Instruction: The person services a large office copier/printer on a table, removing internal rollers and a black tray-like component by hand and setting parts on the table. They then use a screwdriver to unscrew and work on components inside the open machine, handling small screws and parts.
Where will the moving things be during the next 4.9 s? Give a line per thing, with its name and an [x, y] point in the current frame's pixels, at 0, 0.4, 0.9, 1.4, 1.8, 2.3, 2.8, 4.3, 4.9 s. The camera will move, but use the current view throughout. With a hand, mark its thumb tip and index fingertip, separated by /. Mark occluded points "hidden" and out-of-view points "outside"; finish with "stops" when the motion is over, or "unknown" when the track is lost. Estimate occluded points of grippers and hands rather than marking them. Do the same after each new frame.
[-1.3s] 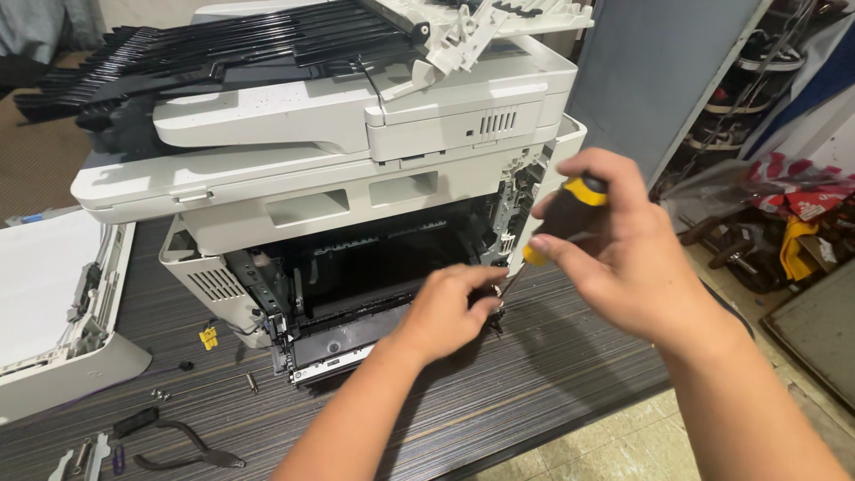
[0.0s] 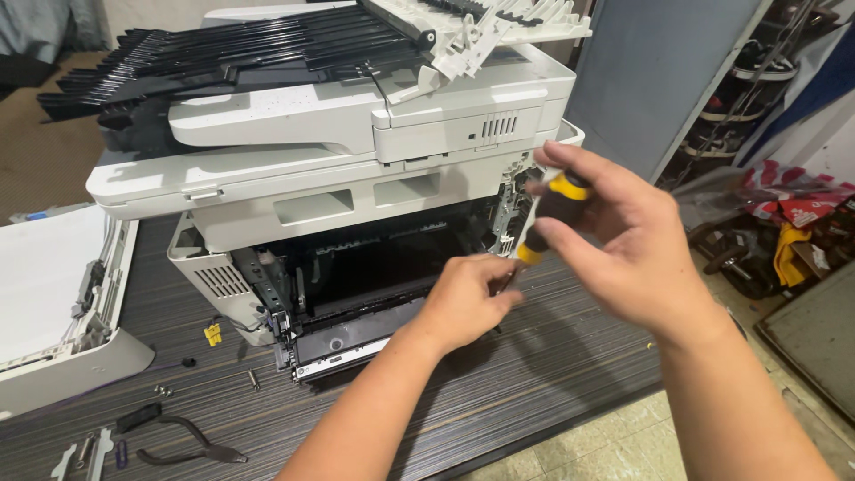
yellow and black screwdriver: [548, 224] [539, 222] [553, 232] [544, 230] [546, 226] [547, 226] [551, 225] [252, 417] [257, 411]
left hand: [512, 292]/[520, 274] [512, 296]/[516, 275] [514, 299]/[513, 278] [489, 302]/[499, 279] [447, 301]/[448, 295] [447, 300]/[449, 297] [446, 301]/[447, 297] [121, 388]/[120, 371] [127, 419]/[125, 396]
right hand: [540, 227]/[545, 144] [524, 226]/[541, 146] [531, 226]/[565, 165] [522, 209]/[567, 164] [530, 228]/[549, 154] [521, 202]/[553, 157] [532, 204]/[566, 158] [241, 464]/[267, 451] [247, 461]/[262, 443]

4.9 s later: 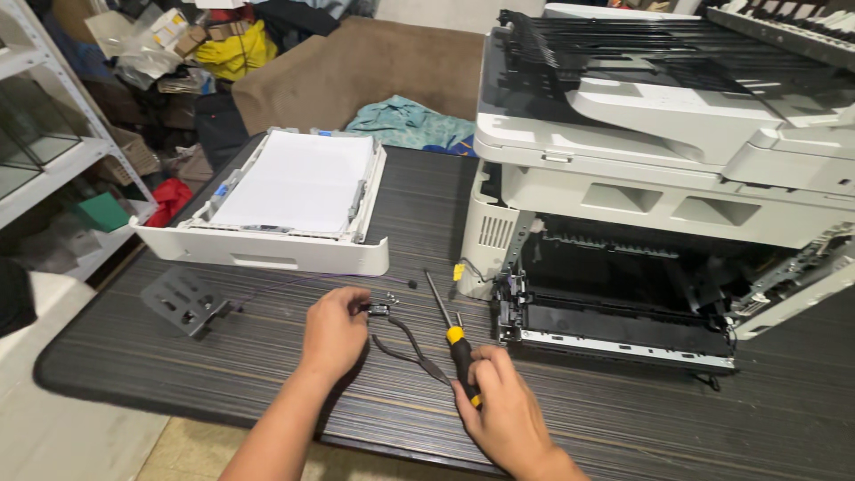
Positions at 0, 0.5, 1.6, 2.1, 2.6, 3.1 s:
thin purple cable with connectors: [327, 277] [360, 282] hidden [524, 299] [519, 301] [517, 301]
left hand: [364, 313]/[365, 295] [346, 289]/[360, 275] [560, 259]/[591, 236] [716, 313]/[736, 308] [715, 312]/[727, 310] [718, 311]/[729, 310]
right hand: [455, 388]/[473, 379] [454, 393]/[472, 372] [731, 330]/[733, 319] stops

